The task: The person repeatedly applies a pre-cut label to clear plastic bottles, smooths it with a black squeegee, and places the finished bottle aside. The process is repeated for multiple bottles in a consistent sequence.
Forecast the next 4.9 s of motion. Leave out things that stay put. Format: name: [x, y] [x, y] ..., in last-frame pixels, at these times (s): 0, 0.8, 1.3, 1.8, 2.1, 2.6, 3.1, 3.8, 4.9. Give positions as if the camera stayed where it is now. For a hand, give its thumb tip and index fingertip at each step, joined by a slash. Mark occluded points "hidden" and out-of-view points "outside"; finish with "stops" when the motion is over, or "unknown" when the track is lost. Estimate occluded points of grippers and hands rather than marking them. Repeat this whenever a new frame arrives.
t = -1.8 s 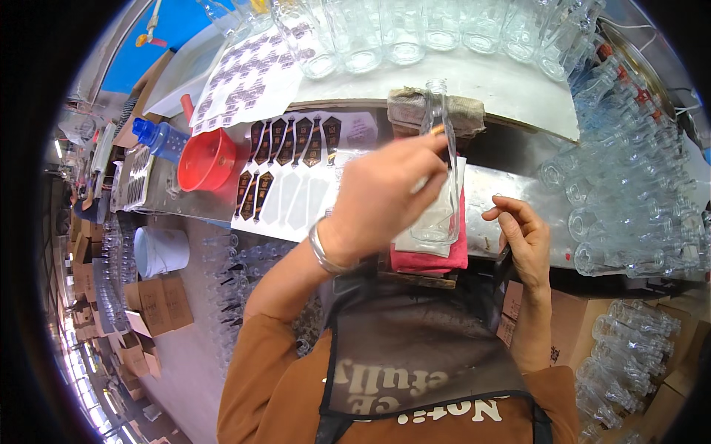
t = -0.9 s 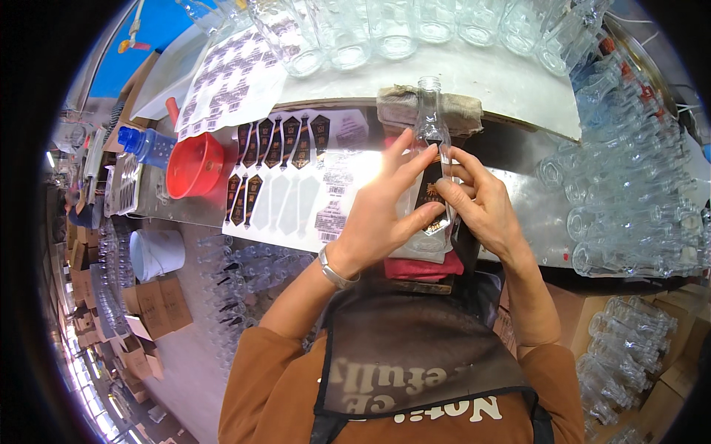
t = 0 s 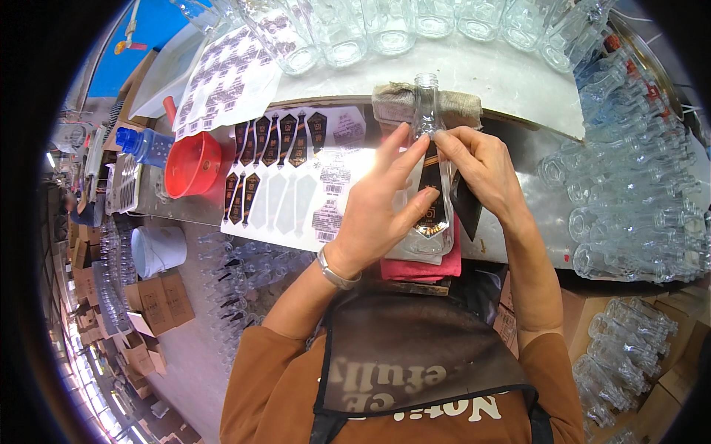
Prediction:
black squeegee: [465, 206] [454, 116] [476, 131] [462, 257] [462, 259] [460, 256] [458, 256] [468, 193] [488, 148]
left hand: [433, 193]/[425, 136] [433, 194]/[406, 123] [436, 203]/[397, 131] [414, 211]/[398, 163] [418, 210]/[400, 161] [417, 208]/[400, 162] [417, 207]/[400, 164] [422, 213]/[403, 167] [408, 158]/[400, 133]
right hand: [440, 134]/[441, 149] [465, 102]/[452, 79] [493, 106]/[473, 95] [440, 210]/[445, 188] [441, 210]/[444, 188] [443, 206]/[443, 187] [443, 207]/[442, 188] [433, 134]/[455, 133] [500, 135]/[490, 122]

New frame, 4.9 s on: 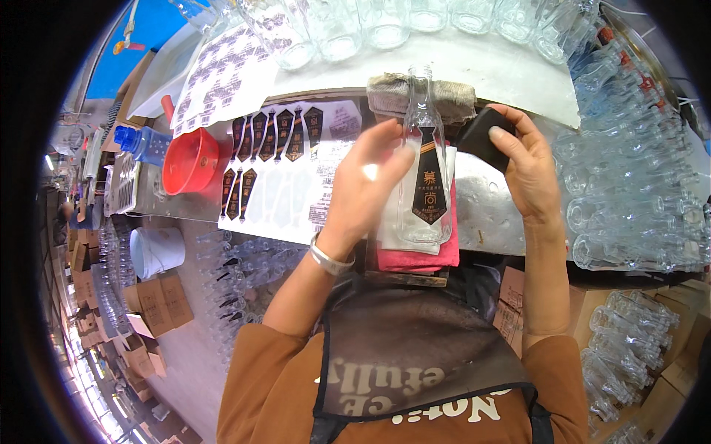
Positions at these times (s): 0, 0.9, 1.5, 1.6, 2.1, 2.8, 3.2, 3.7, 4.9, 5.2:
black squeegee: [483, 138] [482, 115] [466, 203] [467, 203] [472, 201] [445, 110] [427, 175] [401, 257] [447, 103] [452, 166]
left hand: [403, 148]/[395, 125] [431, 116]/[412, 118] [418, 119]/[431, 132] [417, 119]/[430, 130] [419, 121]/[430, 129] [436, 182]/[406, 131] [438, 202]/[394, 133] [419, 240]/[385, 160] [415, 241]/[386, 161] [418, 239]/[390, 168]
right hand: [495, 124]/[484, 112] [501, 102]/[497, 86] [462, 154]/[434, 118] [461, 150]/[432, 118] [456, 135]/[436, 104] [459, 106]/[450, 81] [437, 144]/[421, 129] [420, 255]/[398, 248] [456, 105]/[443, 82] [427, 192]/[421, 184]

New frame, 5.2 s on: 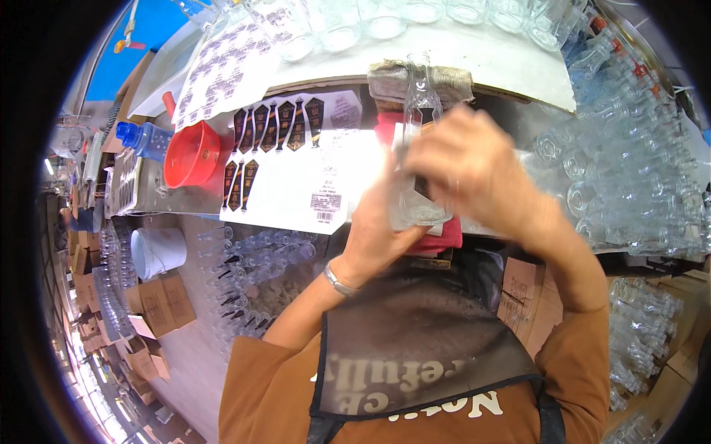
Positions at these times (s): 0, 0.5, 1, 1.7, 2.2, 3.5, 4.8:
black squeegee: [452, 143] [454, 244] [467, 261] [495, 256] [495, 251] [467, 220] [445, 135]
transparent barcode label: [325, 201] [325, 201] [325, 201] [319, 205] [372, 117] [423, 152] [425, 160]
left hand: [420, 222]/[391, 149] [419, 216]/[383, 144] [417, 214]/[391, 155] [331, 242]/[320, 212] [385, 167]/[370, 132] [421, 169]/[420, 122] [425, 188]/[408, 118]
right hand: [428, 169]/[422, 161] [468, 240]/[454, 212] [446, 204]/[450, 176] [481, 197]/[482, 179] [479, 197]/[480, 177] [436, 166]/[443, 134] [458, 118]/[446, 93]

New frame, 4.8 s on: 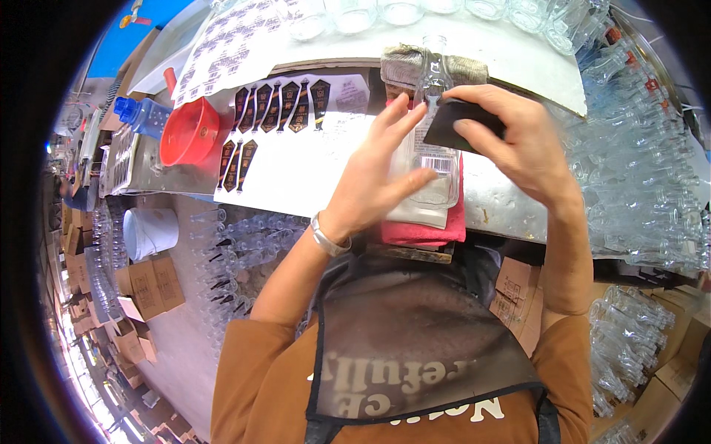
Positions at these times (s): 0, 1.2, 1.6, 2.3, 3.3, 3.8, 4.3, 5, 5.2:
clear bottle: [434, 131] [428, 126] [431, 126] [429, 132] [273, 272] [277, 256] hidden hidden hidden
clear bottle: [442, 4] [442, 4] [442, 4] [442, 4] hidden hidden hidden outside outside
black squeegee: [458, 125] [452, 167] [448, 159] hidden [507, 115] [529, 128] [526, 118] outside outside
left hand: [432, 179]/[420, 105] [412, 214]/[380, 130] [414, 216]/[381, 132] [437, 59]/[419, 32] [263, 268]/[253, 268] [273, 257]/[264, 259] [237, 268]/[232, 265] [292, 166]/[283, 140] [325, 159]/[318, 127]
right hand: [472, 110]/[462, 83] [473, 161]/[467, 142] [465, 164]/[456, 139] [457, 232]/[448, 218] [525, 117]/[516, 95] [547, 123]/[539, 109] [544, 100]/[525, 84] outside unknown

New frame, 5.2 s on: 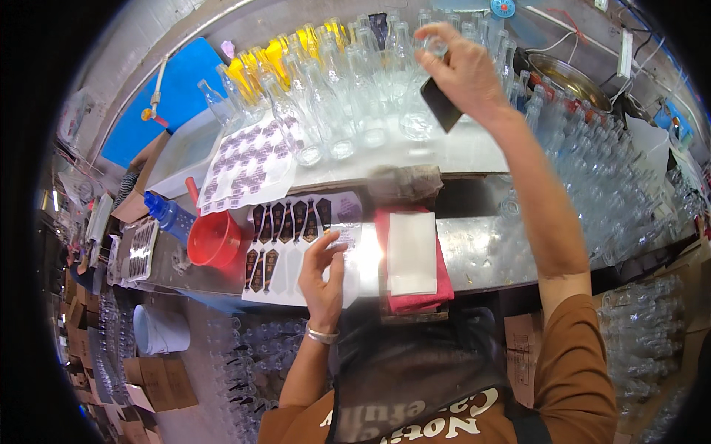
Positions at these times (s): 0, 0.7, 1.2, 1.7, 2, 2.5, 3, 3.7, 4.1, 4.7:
clear bottle: [422, 94] [412, 216] stops
black squeegee: [441, 104] [447, 298] [459, 306] [473, 291] [469, 290] [480, 290] [483, 284] [445, 244] [444, 241] [452, 246]
black tie-shaped label: [311, 224] [311, 224] [311, 224] [311, 224] [310, 221] [311, 284] [414, 209] [413, 227] stops
left hand: [341, 255]/[333, 232] [415, 241]/[385, 207] [403, 254]/[382, 225] [324, 259]/[309, 242] [333, 259]/[316, 239] [311, 306]/[310, 297] [409, 231]/[413, 223] [415, 235]/[409, 197] [413, 231]/[405, 192] [413, 233]/[392, 193]
right hand: [419, 57]/[418, 39] [429, 261]/[432, 234] [446, 268]/[447, 243] [465, 253]/[460, 244] [459, 251]/[454, 243] [472, 249]/[466, 244] [477, 245]/[470, 241] [417, 197]/[419, 196] [418, 195]/[419, 198] [424, 202]/[421, 203]

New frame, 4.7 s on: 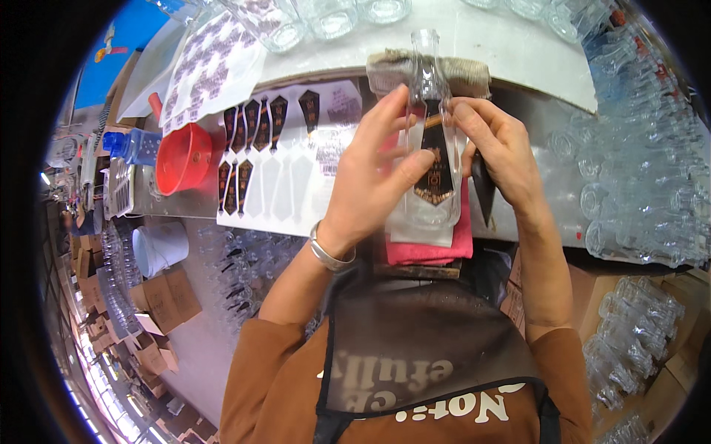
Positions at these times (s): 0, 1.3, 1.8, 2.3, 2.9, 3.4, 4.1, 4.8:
black squeegee: [483, 189] [501, 224] [493, 150] [458, 84] [458, 62] [447, 125] [441, 244] [471, 81]
left hand: [431, 163]/[404, 96] [419, 168]/[398, 112] [430, 154]/[425, 99] [435, 156]/[395, 79] [437, 156]/[384, 74] [344, 133]/[334, 100] [421, 228]/[385, 142] [416, 182]/[380, 117]
right hand: [454, 117]/[447, 114] [491, 148]/[465, 149] [507, 132]/[495, 118] [467, 70]/[456, 45] [459, 60]/[447, 34] [458, 137]/[443, 118] [473, 240]/[456, 229] [487, 78]/[479, 48]

